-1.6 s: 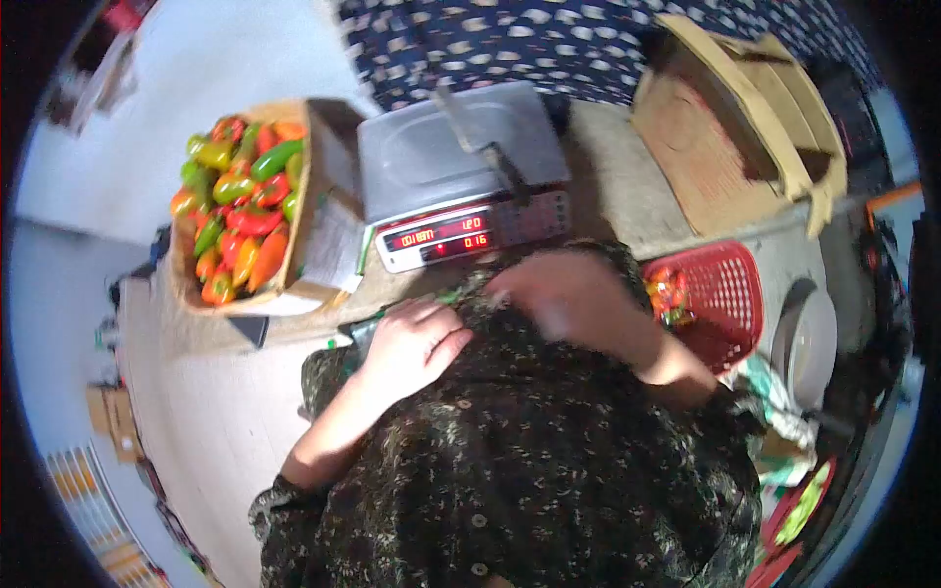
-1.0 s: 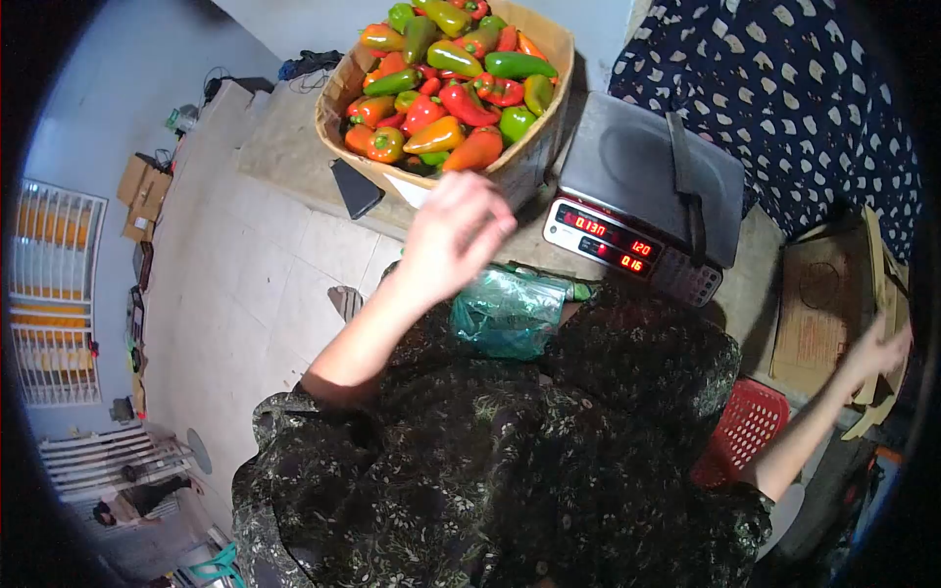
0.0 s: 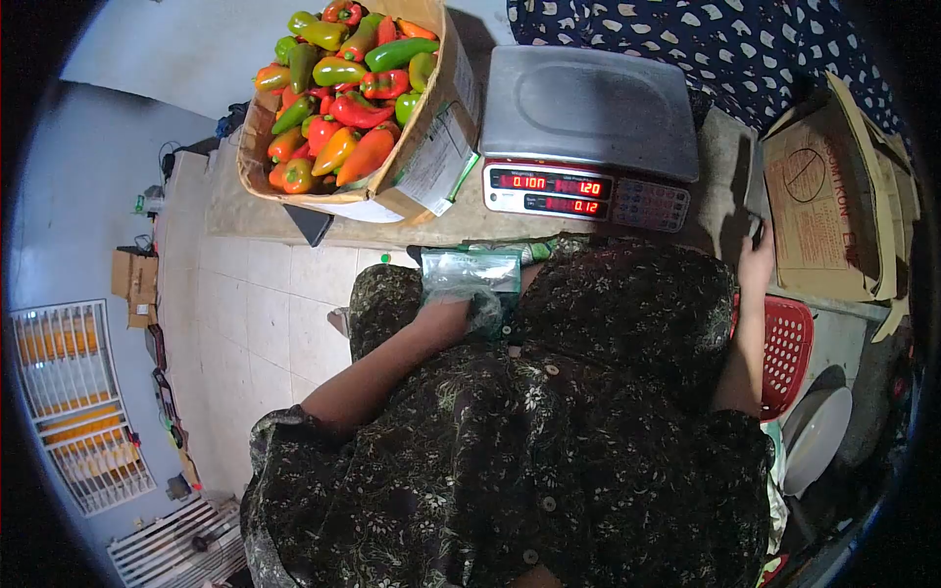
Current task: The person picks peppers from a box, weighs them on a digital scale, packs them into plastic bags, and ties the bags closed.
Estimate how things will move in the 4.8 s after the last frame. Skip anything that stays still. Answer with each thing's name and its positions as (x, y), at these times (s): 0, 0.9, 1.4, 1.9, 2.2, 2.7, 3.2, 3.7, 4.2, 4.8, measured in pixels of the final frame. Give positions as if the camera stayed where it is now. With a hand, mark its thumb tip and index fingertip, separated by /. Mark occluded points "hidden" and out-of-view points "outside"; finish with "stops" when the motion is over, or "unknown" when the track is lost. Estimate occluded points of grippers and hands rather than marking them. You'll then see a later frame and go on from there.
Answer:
kitchen knife with dark handle: (756, 198) (731, 206) (706, 206) (711, 224) stops
green pack of plastic bags: (470, 288) (459, 261) (457, 260) (449, 277) (461, 291) (457, 290) (466, 294) (459, 283) (458, 313) (464, 313)
clear plastic bag: hidden hidden hidden hidden hidden hidden (452, 267) (435, 273) (351, 282) (509, 294)
left hand: (469, 313)/(470, 305) (466, 282)/(473, 257) (463, 271)/(469, 246) (472, 277)/(476, 263) (486, 294)/(490, 285) (479, 286)/(490, 263) (483, 294)/(489, 279) (360, 263)/(361, 259) (181, 234)/(191, 196) (486, 195)/(461, 158)
right hand: (748, 235)/(765, 214) (721, 244)/(735, 223) (720, 216)/(733, 192) (489, 305)/(466, 262) (504, 300)/(480, 255) (494, 292)/(492, 265) (495, 287)/(486, 265) (505, 252)/(494, 239) (504, 311)/(488, 264) (526, 269)/(496, 252)

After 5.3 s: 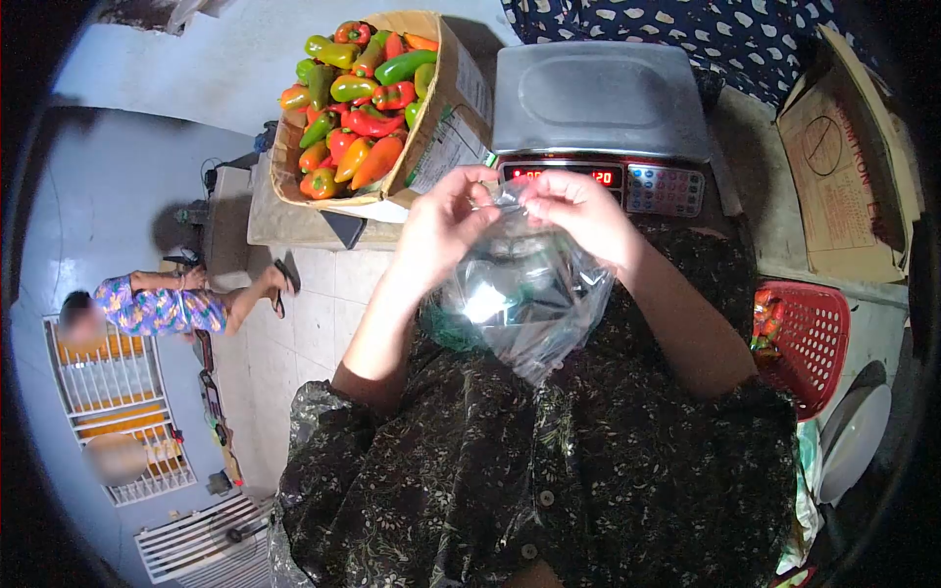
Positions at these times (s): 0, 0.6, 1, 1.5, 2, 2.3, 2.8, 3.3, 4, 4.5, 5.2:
clear plastic bag: (525, 279) (497, 250) (419, 199) (480, 123) (478, 132) (480, 154) (544, 247) (543, 249) (570, 232) (562, 238) (536, 216)
left hand: (495, 216)/(493, 185) (429, 147)/(432, 151) (267, 169)/(273, 165) (408, 217)/(358, 195) (584, 229)/(604, 174) (517, 203)/(501, 194) (586, 161)/(569, 177) (570, 158)/(549, 175) (536, 209)/(530, 209) (539, 210)/(532, 228) (520, 203)/(506, 211)
right hand: (528, 207)/(522, 204) (530, 240)/(508, 217) (527, 240)/(516, 240) (564, 156)/(555, 153) (513, 236)/(520, 223) (530, 195)/(538, 188) (565, 164)/(553, 183) (570, 171)/(549, 180) (564, 156)/(563, 164) (546, 180)/(549, 185) (534, 207)/(555, 198)

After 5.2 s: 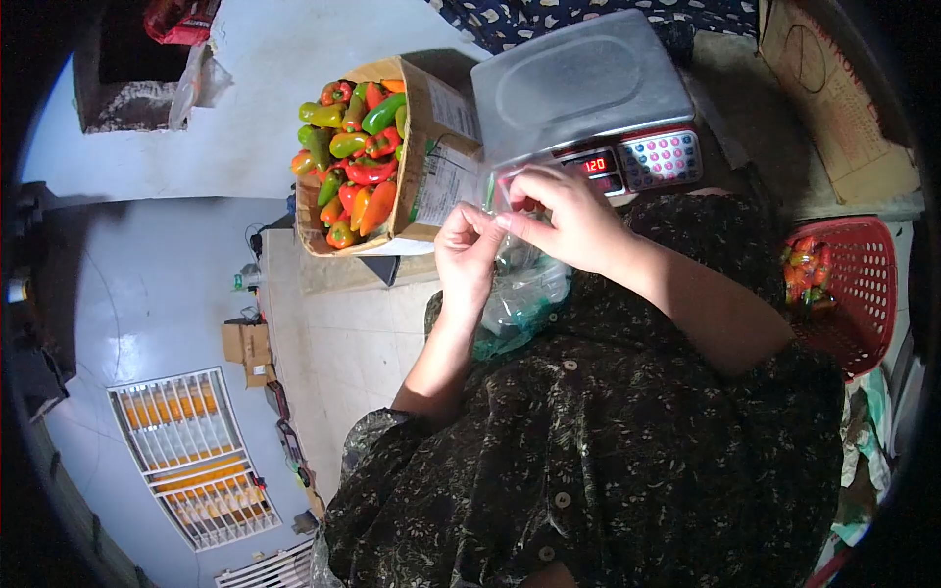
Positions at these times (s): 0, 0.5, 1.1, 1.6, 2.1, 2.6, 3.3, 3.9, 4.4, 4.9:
clear plastic bag: (515, 228) (515, 206) (519, 212) (510, 203) (526, 202) (525, 194) (526, 197) (502, 187) (502, 256) (487, 271)
orange-red pepper: (378, 207) (378, 207) (378, 207) (378, 207) (378, 207) (378, 207) (378, 207) (378, 207) (377, 202) (364, 187)
left hand: (500, 219)/(489, 230) (515, 225)/(500, 233) (526, 223)/(491, 183) (488, 218)/(472, 187) (476, 201)/(476, 195) (510, 214)/(501, 201) (507, 225)/(514, 213) (453, 257)/(448, 204) (377, 218)/(366, 184) (340, 170)/(355, 145)
right hand: (504, 222)/(526, 206) (514, 215)/(521, 212) (516, 205)/(511, 189) (523, 175)/(512, 183) (512, 249)/(530, 247) (541, 162)/(529, 164) (540, 169)/(530, 167) (561, 180)/(528, 174) (553, 254)/(529, 249) (540, 264)/(520, 260)

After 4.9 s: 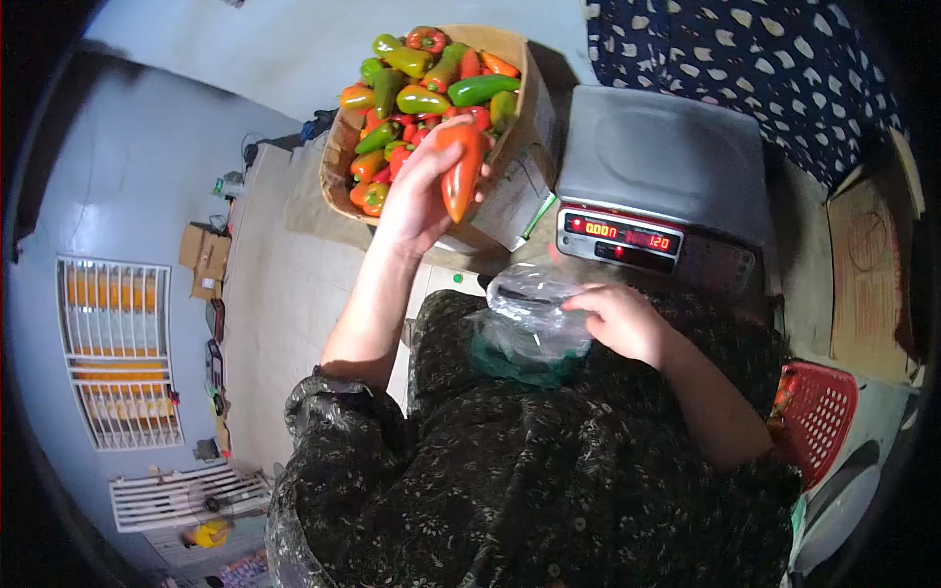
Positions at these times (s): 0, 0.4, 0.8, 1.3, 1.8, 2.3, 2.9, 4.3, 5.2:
orange-red pepper: (460, 171) (643, 151) (671, 160) stops
bright green pepper: (488, 146) (488, 146) (488, 146) (488, 146) (488, 146) (488, 146) (488, 146) (494, 143) (458, 88)
yellow-green pepper: (422, 100) (422, 100) (422, 100) (422, 100) (422, 100) (422, 100) (422, 100) hidden (406, 129)
olive-green pepper: (387, 90) (387, 90) (387, 90) (387, 90) (387, 90) (385, 88) (400, 126) (418, 107) (418, 107)
left hand: (452, 143)/(471, 120) (660, 150)/(643, 135) (671, 168)/(661, 151) (600, 209)/(609, 187) (445, 143)/(440, 115) (386, 97)/(369, 85) (402, 114)/(400, 89) (484, 156)/(476, 136) (434, 82)/(427, 72)

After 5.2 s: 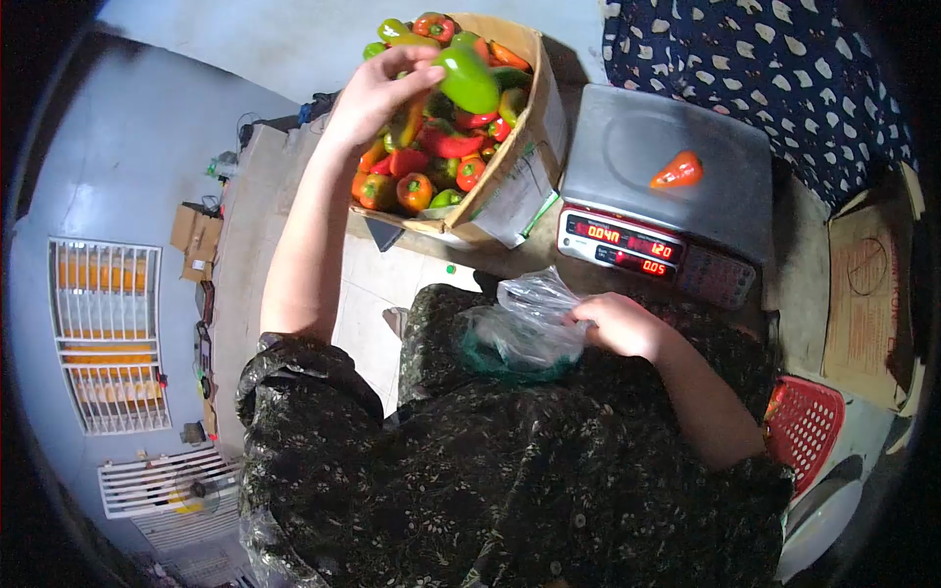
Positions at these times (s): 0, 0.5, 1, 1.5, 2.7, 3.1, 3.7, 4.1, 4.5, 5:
clear plastic bag: (540, 307) (541, 300) (545, 309) (568, 292) (565, 314) (565, 313) (580, 279) (626, 248) (648, 244) (609, 246)
bright green pepper: (466, 79) (661, 163) stops
yellow-green pepper: (407, 121) (616, 155) (627, 160) (625, 158) (625, 158) (625, 158) (625, 158) (625, 155) (644, 211) (708, 208)
left hand: (440, 72)/(433, 60) (657, 147)/(645, 128) (621, 108)/(609, 104) (568, 313)/(569, 292) (564, 339)/(579, 312) (568, 340)/(584, 313) (606, 226)/(602, 224) (635, 166)/(617, 123) (644, 240)/(649, 198) (619, 273)/(624, 245)
right hand: (588, 335)/(567, 321) (593, 337)/(569, 317) (587, 338)/(561, 321) (581, 295)/(579, 271) (589, 326)/(599, 317) (594, 322)/(599, 316) (615, 301)/(608, 291) (668, 254)/(659, 243) (666, 241)/(668, 197) (609, 284)/(616, 226)

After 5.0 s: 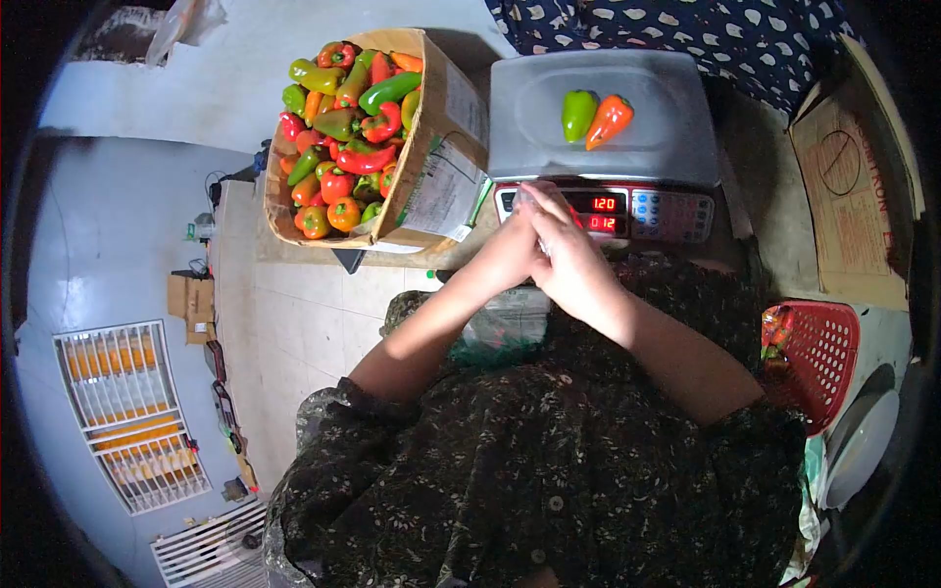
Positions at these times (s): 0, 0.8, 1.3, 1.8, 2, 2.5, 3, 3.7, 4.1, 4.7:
clear plastic bag: (532, 213) (711, 115) (697, 150) (638, 149) (618, 145) (626, 135) (630, 127) (636, 149) (632, 134) (601, 123)
orange-red pepper: (609, 121) (620, 119) (672, 118) (645, 174) (615, 152) (637, 164) (636, 147) (638, 171) (635, 162) (610, 163)
bright green pepper: (579, 115) (579, 115) (579, 115) (579, 115) (579, 115) (579, 115) (579, 115) (579, 115) (579, 115) (547, 114)
yellow-green pepper: (614, 145) (718, 116) (704, 173) (657, 165) (640, 163) (628, 113) (637, 111) (650, 133) (642, 113) (624, 114)
left hand: (555, 237)/(554, 208) (630, 129)/(627, 96) (687, 141)/(681, 112) (633, 164)/(638, 136) (605, 168)/(616, 137) (598, 112)/(599, 111) (625, 125)/(609, 99) (638, 176)/(635, 149) (625, 156)/(618, 124) (552, 108)/(528, 91)
right hand: (538, 250)/(525, 192) (740, 119)/(727, 68) (704, 125)/(686, 74) (588, 179)/(572, 138) (594, 183)/(567, 145) (582, 179)/(556, 143) (586, 182)/(559, 142) (583, 181)/(557, 138) (582, 177)/(555, 126) (635, 137)/(615, 83)

